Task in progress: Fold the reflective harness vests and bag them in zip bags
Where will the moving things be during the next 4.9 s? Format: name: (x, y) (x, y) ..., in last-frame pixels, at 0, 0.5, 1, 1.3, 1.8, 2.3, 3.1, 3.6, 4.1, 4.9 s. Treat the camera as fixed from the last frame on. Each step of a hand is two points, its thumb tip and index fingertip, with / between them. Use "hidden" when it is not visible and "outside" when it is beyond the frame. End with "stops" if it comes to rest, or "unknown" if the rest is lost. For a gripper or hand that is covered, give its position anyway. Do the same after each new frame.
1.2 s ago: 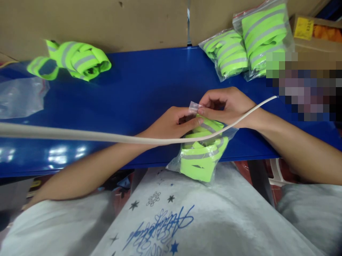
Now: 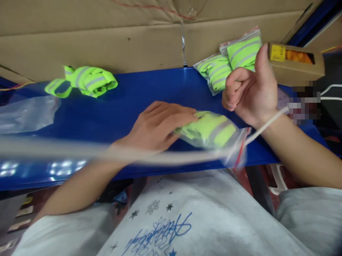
zip bag with folded neon vest: (211, 132) (189, 109) (189, 114) (197, 92) (212, 56) (218, 55) (221, 59) stops
neon reflective harness vest: (89, 80) (89, 80) (89, 80) (89, 80) (89, 80) (89, 80) (89, 80) (92, 80) (130, 81) (188, 121)
left hand: (188, 135)/(195, 124) (175, 110)/(176, 102) (174, 114)/(178, 114) (187, 126)/(191, 107) (208, 78)/(206, 68) (216, 94)/(219, 66) (133, 93)/(119, 61) (108, 85)/(79, 65) (135, 93)/(123, 79) (179, 136)/(185, 118)
right hand: (247, 45)/(225, 87) (201, 92)/(195, 95) (194, 110)/(200, 111) (204, 86)/(208, 95) (255, 40)/(234, 51) (216, 84)/(219, 63) (196, 117)/(184, 105) (194, 126)/(185, 119) (194, 126)/(185, 119) (195, 123)/(185, 106)

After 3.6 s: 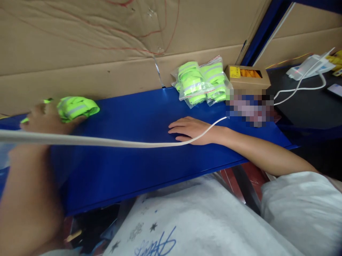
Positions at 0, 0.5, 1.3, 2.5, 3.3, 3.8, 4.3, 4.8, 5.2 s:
zip bag with folded neon vest: (190, 80) (190, 80) (190, 80) (190, 80) (191, 82) (164, 86) (126, 98) (119, 102) (58, 114)
small zip bag with neon vest: (195, 100) (195, 100) (195, 100) (195, 100) (198, 100) (171, 106) (149, 103) (136, 107) (116, 113)
large zip bag with neon vest: (213, 73) (213, 73) (213, 73) (213, 73) (210, 76) (188, 88) (169, 96) (153, 96) (107, 101)
zip bag with rolled neon vest: (218, 95) (218, 95) (218, 95) (218, 95) (211, 87) (207, 82) (204, 90) (178, 95) (139, 103)
neon reflective harness vest: (74, 110) (112, 106) (168, 135) (142, 126) (163, 132) (191, 154) (181, 159) stops
left hand: (91, 112)/(61, 97) (118, 116)/(106, 104) (162, 151)/(167, 133) (101, 98)/(101, 109) (163, 153)/(162, 130) (185, 172)/(188, 150) (132, 115)/(121, 95) (120, 110)/(126, 106) (127, 110)/(113, 90)
right hand: (177, 139)/(168, 134) (177, 139)/(168, 134) (175, 137)/(166, 122) (177, 125)/(176, 118) (203, 75)/(210, 66) (177, 84)/(180, 78) (195, 87)/(201, 80) (171, 93)/(169, 91) (130, 94)/(127, 88)

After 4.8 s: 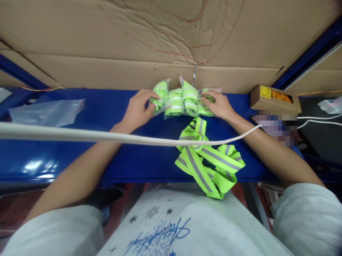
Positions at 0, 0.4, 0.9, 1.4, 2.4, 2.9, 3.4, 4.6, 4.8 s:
zip bag with folded neon vest: (159, 97) (121, 96) (118, 98) (106, 96) (76, 98) stops
small zip bag with neon vest: (174, 104) (159, 105) (135, 107) (119, 106) (100, 112) stops
large zip bag with neon vest: (189, 97) (152, 94) (150, 94) (133, 90) (109, 96) stops
zip bag with rolled neon vest: (207, 102) (171, 101) (174, 97) (158, 96) (132, 100) stops
neon reflective harness vest: (207, 158) (207, 158) (201, 162) (208, 142) (201, 120) (190, 120) (185, 115) (179, 126) (181, 122)
left hand: (157, 103)/(161, 101) (164, 104)/(158, 85) (183, 118)/(186, 110) (158, 116)/(162, 112) (171, 119)/(169, 104) (175, 125)/(177, 115) unknown
right hand: (201, 98)/(198, 96) (165, 91)/(164, 86) (194, 174)/(180, 147) (201, 138)/(197, 118) (205, 122)/(206, 108) (197, 141)/(192, 121) (237, 98)/(233, 95) (199, 144)/(209, 142) (192, 155)/(189, 143)

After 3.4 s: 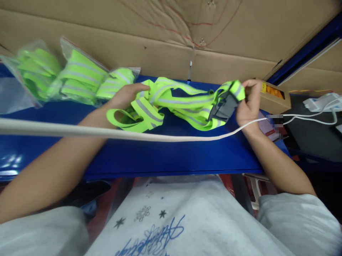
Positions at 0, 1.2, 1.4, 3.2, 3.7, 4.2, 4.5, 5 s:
neon reflective harness vest: (179, 105) (174, 116) (175, 113) (182, 110) (184, 110) (183, 109) (183, 105) (180, 106)
empty clear zip bag: (14, 95) (14, 95) (14, 95) (14, 95) (67, 72) (95, 60) (105, 81) (105, 81)
right hand: (235, 90)/(232, 86) (194, 137)/(204, 135) (187, 148)/(183, 135) (194, 139)/(186, 123) (193, 138)/(184, 123) (190, 139)/(186, 119) (191, 140)/(193, 115) (192, 150)/(186, 122)

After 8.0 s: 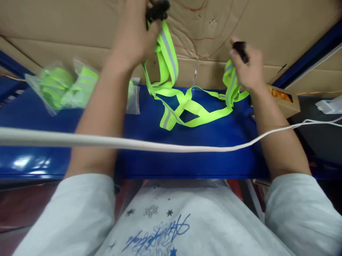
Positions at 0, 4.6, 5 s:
neon reflective harness vest: (187, 103) (157, 119) (159, 119)
right hand: (231, 51)/(230, 43) (201, 87)/(198, 91) (203, 110)/(198, 102)

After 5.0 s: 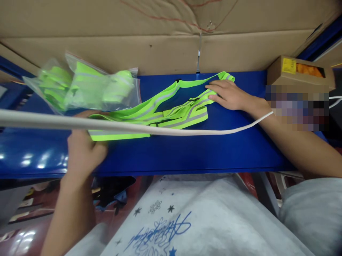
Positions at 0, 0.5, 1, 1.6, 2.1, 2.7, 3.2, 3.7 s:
neon reflective harness vest: (163, 112) (169, 105) (169, 107) (173, 109) (184, 115) (191, 126) (196, 126) (198, 123)
left hand: (109, 139)/(101, 114) (123, 139)/(128, 120) (132, 144)/(124, 116) (136, 154)/(139, 134) (163, 157)/(169, 145) (173, 149)/(191, 136) (212, 159)/(225, 145) (217, 160)/(227, 146)
right hand: (210, 98)/(204, 89) (214, 70)/(221, 68) (193, 106)/(185, 83) (189, 118)/(175, 112) (196, 114)/(181, 107) (188, 111)/(174, 96) (197, 84)/(184, 86) (187, 74)/(190, 78)

